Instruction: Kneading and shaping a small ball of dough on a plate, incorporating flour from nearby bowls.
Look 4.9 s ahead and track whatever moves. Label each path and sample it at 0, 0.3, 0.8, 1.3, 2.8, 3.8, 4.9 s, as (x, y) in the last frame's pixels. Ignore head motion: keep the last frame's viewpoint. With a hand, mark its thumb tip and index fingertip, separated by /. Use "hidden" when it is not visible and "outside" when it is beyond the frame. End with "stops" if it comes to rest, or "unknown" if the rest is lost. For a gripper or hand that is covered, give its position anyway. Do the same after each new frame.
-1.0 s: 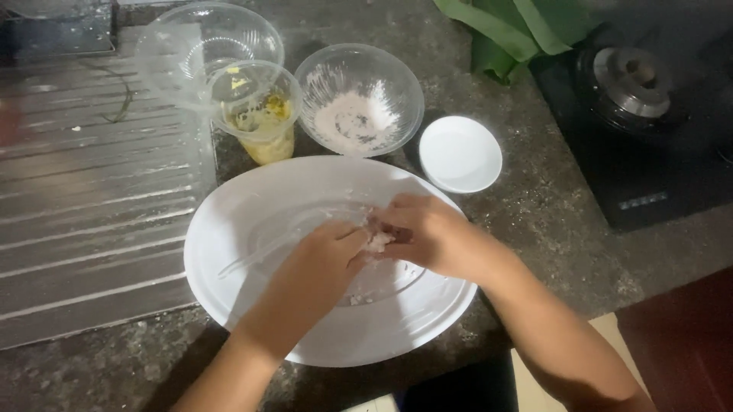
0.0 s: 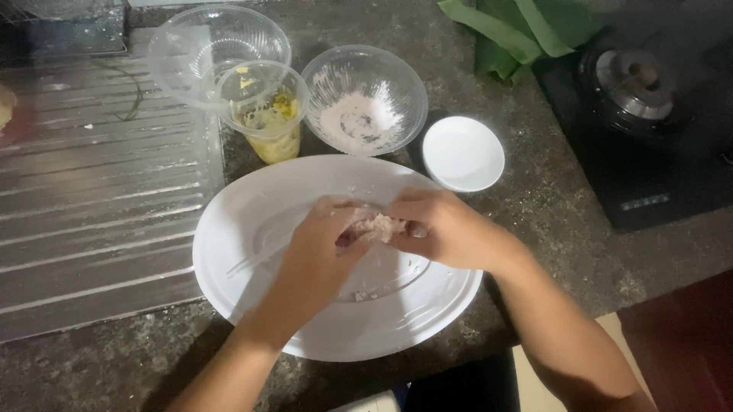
small white dough ball: (379, 227) (380, 220) (377, 214) (362, 211) (361, 212) (383, 206) (359, 196)
left hand: (377, 226)/(365, 218) (370, 228)/(357, 207) (367, 228)/(376, 246) (361, 209)/(381, 206) (349, 211)/(380, 211) (372, 236)/(377, 194) (358, 219)/(347, 183)
right hand: (387, 243)/(377, 227) (391, 236)/(379, 203) (387, 218)/(382, 201) (371, 231)/(363, 206) (376, 225)/(368, 201) (384, 217)/(363, 205) (381, 206)/(361, 190)

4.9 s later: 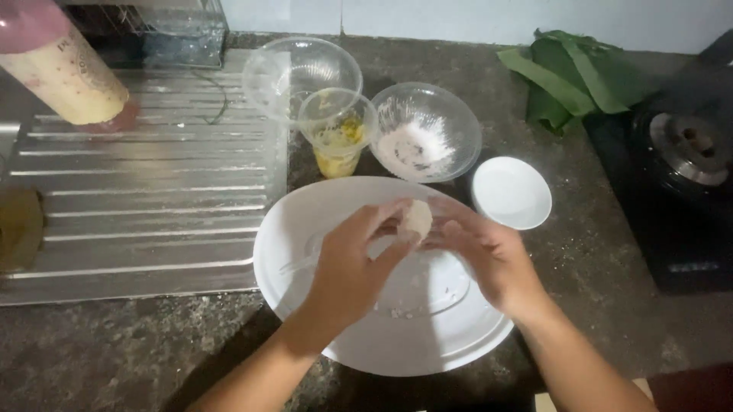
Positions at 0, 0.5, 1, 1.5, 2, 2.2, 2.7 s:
small white dough ball: (417, 219) (422, 233) (425, 235) (426, 235) (438, 244) (439, 233) (424, 229)
left hand: (415, 239)/(406, 205) (424, 228)/(415, 218) (428, 242)/(414, 220) (433, 242)/(419, 221) (439, 231)/(439, 229) (422, 227)/(421, 242) (420, 232)/(427, 224)
right hand: (437, 230)/(417, 214) (424, 247)/(424, 222) (433, 246)/(435, 223) (433, 250)/(441, 223) (432, 256)/(437, 233) (440, 245)/(445, 223) (430, 260)/(439, 211)

